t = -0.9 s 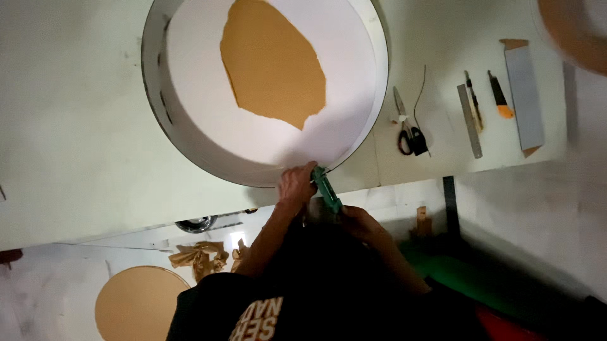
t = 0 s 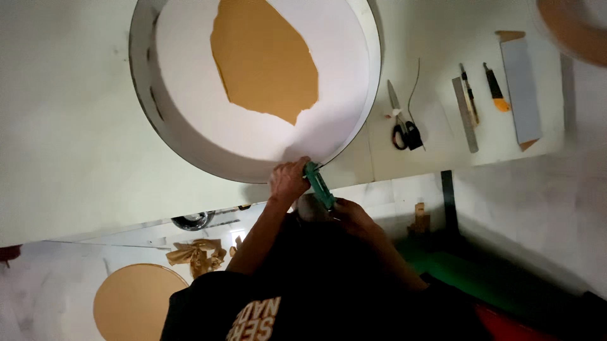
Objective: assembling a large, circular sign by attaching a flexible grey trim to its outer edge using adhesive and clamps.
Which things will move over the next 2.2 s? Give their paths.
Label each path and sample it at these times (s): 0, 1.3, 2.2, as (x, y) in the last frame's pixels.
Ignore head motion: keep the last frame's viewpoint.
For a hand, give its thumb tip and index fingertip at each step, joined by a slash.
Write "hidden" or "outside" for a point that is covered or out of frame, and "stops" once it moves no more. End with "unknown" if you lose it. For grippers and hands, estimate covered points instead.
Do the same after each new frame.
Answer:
right hand: (333, 205)/(327, 199) (333, 203)/(328, 201) (352, 219)/(344, 221)

